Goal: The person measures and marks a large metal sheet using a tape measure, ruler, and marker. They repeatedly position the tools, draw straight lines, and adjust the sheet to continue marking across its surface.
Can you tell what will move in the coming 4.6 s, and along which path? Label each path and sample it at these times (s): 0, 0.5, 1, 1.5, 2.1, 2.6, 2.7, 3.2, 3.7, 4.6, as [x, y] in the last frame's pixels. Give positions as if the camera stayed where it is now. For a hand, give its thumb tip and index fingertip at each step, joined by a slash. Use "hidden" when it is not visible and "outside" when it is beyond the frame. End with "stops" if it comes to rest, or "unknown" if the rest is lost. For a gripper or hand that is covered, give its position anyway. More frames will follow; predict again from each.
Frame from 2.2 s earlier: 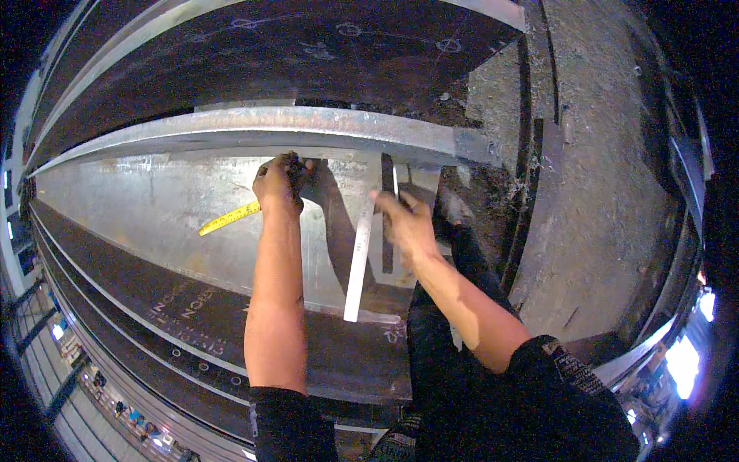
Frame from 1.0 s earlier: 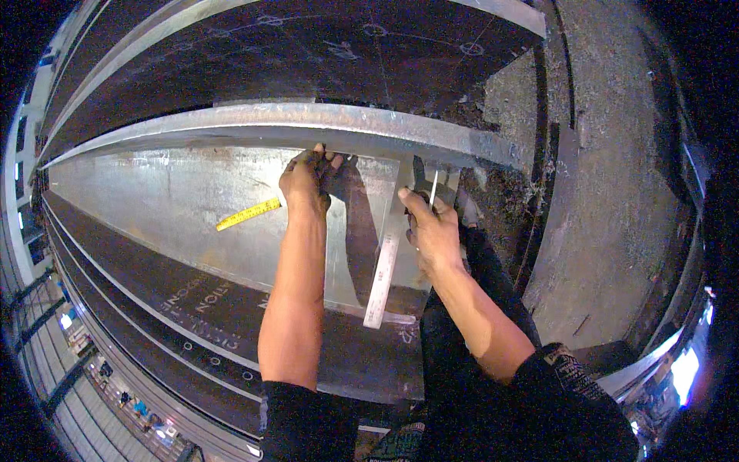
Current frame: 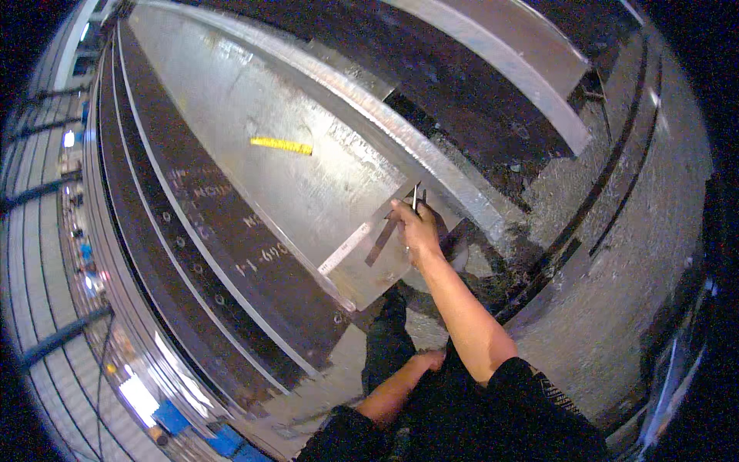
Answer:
steel L-shaped square ruler: [382, 213] [398, 217] [404, 207] [416, 195] [405, 147] [398, 145] [400, 145] [403, 151] stops
white chalk marking stick: [416, 198] [429, 202] [432, 201] [430, 206] [417, 224] [422, 188] [422, 186] [421, 192] [423, 191] [357, 249]
left hand: [440, 355]/[436, 353] [461, 358]/[456, 357] [438, 380]/[436, 369] [362, 124]/[363, 138] [372, 132]/[365, 126] [365, 121]/[362, 121] [361, 122]/[359, 117] [364, 124]/[368, 124] stops
right hand: [395, 202]/[399, 206] [408, 205]/[414, 208] [409, 203]/[413, 204] [410, 205]/[415, 206] [402, 224]/[414, 224] [403, 191]/[415, 193] [404, 187]/[413, 189] [403, 193]/[412, 198] [400, 192]/[414, 195] [349, 251]/[363, 256]

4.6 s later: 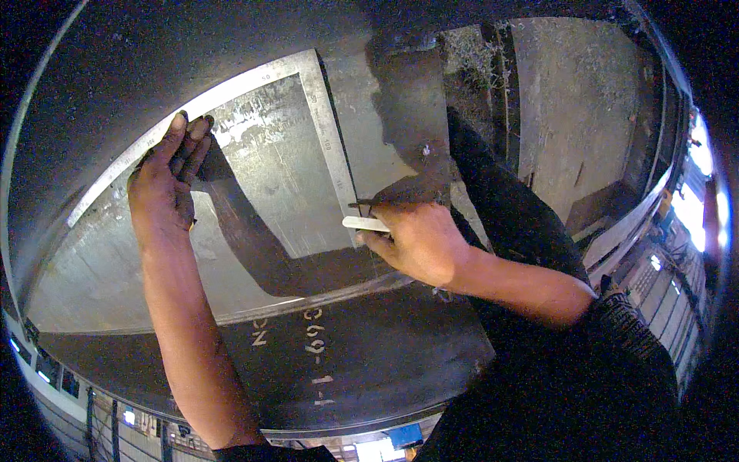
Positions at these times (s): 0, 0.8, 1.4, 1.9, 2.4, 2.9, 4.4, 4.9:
steel L-shaped square ruler: [261, 75] [255, 85] [247, 88] [254, 82] [256, 76] [256, 70] [256, 77] [257, 78]
white chalk marking stick: [366, 224] [352, 222] [353, 220] [354, 221] [353, 220] [390, 251] [404, 253] [342, 93]
right hand: [364, 239]/[380, 220] [357, 234]/[375, 224] [353, 234]/[371, 221] [355, 235]/[373, 221] [354, 233]/[372, 215] [415, 268]/[407, 242] [436, 260]/[429, 243] [356, 138]/[377, 111]

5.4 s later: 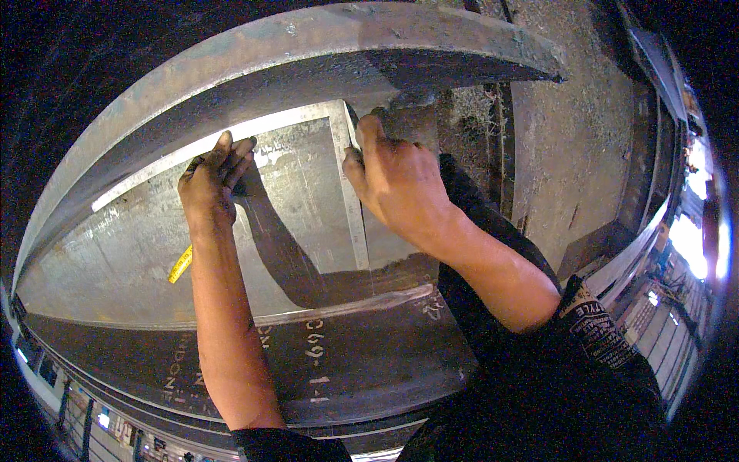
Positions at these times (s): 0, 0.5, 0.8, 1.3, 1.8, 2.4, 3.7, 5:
steel L-shaped square ruler: [291, 117] [291, 114] [292, 112] [247, 149] [168, 396] outside outside outside
white chalk marking stick: [352, 131] [350, 136] [359, 186] [403, 281] [464, 279] [512, 173] [524, 77] [377, 125]
left hand: [226, 137]/[230, 142] [230, 134]/[230, 142] [229, 132]/[231, 137] [175, 183]/[185, 178] [115, 342]/[122, 321] outside outside outside
right hand: [354, 160]/[371, 141] [351, 161]/[367, 145] [361, 211]/[375, 194] [418, 307]/[430, 296] [477, 296]/[475, 273] [531, 178]/[523, 158] [529, 78]/[525, 72] [398, 127]/[353, 115]

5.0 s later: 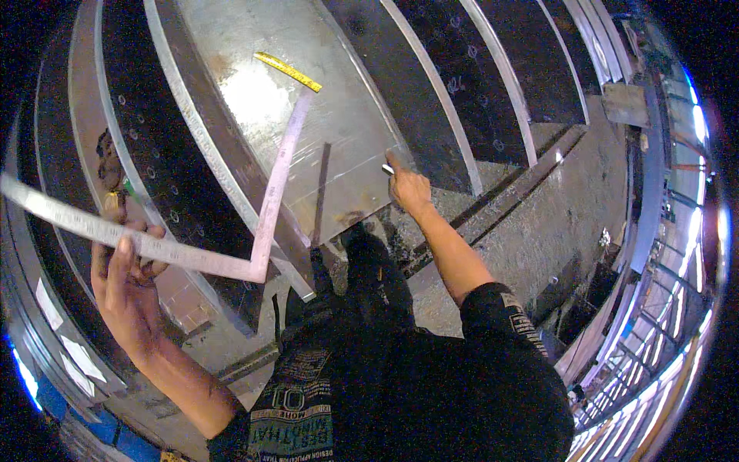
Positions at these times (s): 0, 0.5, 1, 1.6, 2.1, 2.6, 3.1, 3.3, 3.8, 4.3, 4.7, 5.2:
steel L-shaped square ruler: [191, 258] [345, 89] [354, 92] [364, 106] [374, 113] [382, 117] stops
white chalk marking stick: [388, 169] [386, 159] [373, 168] [364, 191] [349, 181] [366, 171] [368, 170] [367, 172] [367, 171] [368, 177] [374, 172] [386, 161]
left hand: [121, 238]/[119, 211] [307, 22]/[294, 26] [331, 60]/[321, 66] [352, 80]/[345, 81] [365, 85]/[357, 85] [372, 90]/[367, 88] [377, 88]/[367, 90] [377, 91]/[368, 91] [368, 90]/[364, 87] [370, 91]/[364, 90] [371, 88]/[364, 90] [372, 85]/[365, 89]
right hand: [392, 180]/[389, 154] [394, 172]/[393, 147] [380, 176]/[382, 164] [357, 193]/[361, 196] [344, 182]/[349, 187] [357, 169]/[362, 179] [356, 169]/[361, 177] [356, 169]/[361, 176] [357, 169]/[360, 178] [355, 173]/[357, 181] [363, 168]/[366, 176] [374, 158]/[375, 164]

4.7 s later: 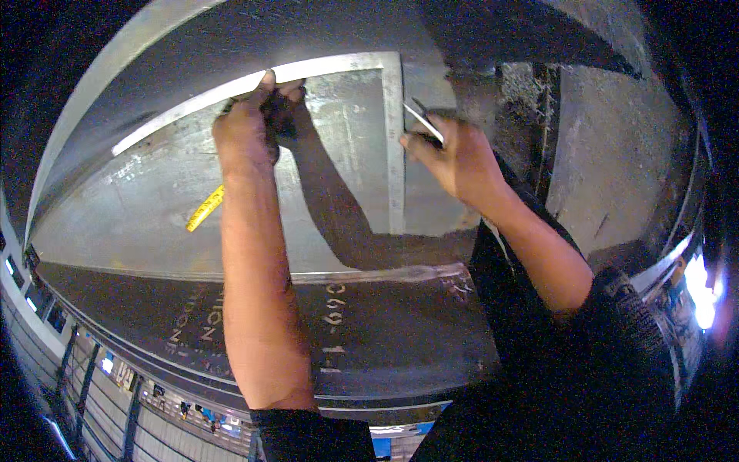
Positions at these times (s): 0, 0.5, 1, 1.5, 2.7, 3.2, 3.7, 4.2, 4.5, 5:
steel L-shaped square ruler: [335, 64] [328, 60] [334, 58] [339, 68] [337, 69] [338, 65] [335, 63] [339, 63] [307, 70] [393, 174]
white chalk marking stick: [424, 122] [416, 98] [448, 149] [428, 184] [423, 166] [418, 146] [410, 135] [414, 133] [408, 128] [430, 115]
left hand: [268, 74]/[271, 79] [262, 72]/[271, 75] [267, 74]/[273, 79] [273, 80]/[269, 82] [282, 76]/[280, 88] [272, 81]/[267, 80] [264, 78]/[273, 81] [272, 77]/[275, 81] [271, 70]/[285, 77] [300, 65]/[309, 75]
right hand: [407, 142]/[423, 135] [400, 125]/[411, 112] [455, 175]/[454, 146] [443, 202]/[445, 184] [412, 180]/[423, 174] [411, 164]/[420, 154] [403, 152]/[415, 149] [406, 152]/[414, 141] [402, 148]/[416, 139] [409, 134]/[423, 138]

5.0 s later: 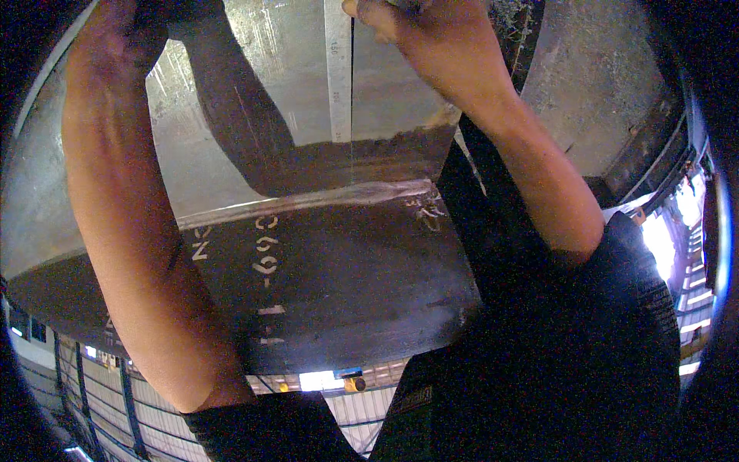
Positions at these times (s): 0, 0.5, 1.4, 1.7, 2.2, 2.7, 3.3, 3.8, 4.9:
steel L-shaped square ruler: [338, 58] outside outside outside outside outside outside outside [237, 376]
white chalk marking stick: outside outside [386, 111] [398, 34] outside outside outside [404, 171] [512, 104]
left hand: outside outside outside outside outside outside outside [108, 17]/[128, 11] [211, 378]/[192, 362]
right hand: [365, 1]/[386, 12] outside [428, 130]/[413, 102] [436, 81]/[442, 56] outside outside [361, 0]/outside [416, 209]/[431, 178] [556, 128]/[544, 92]

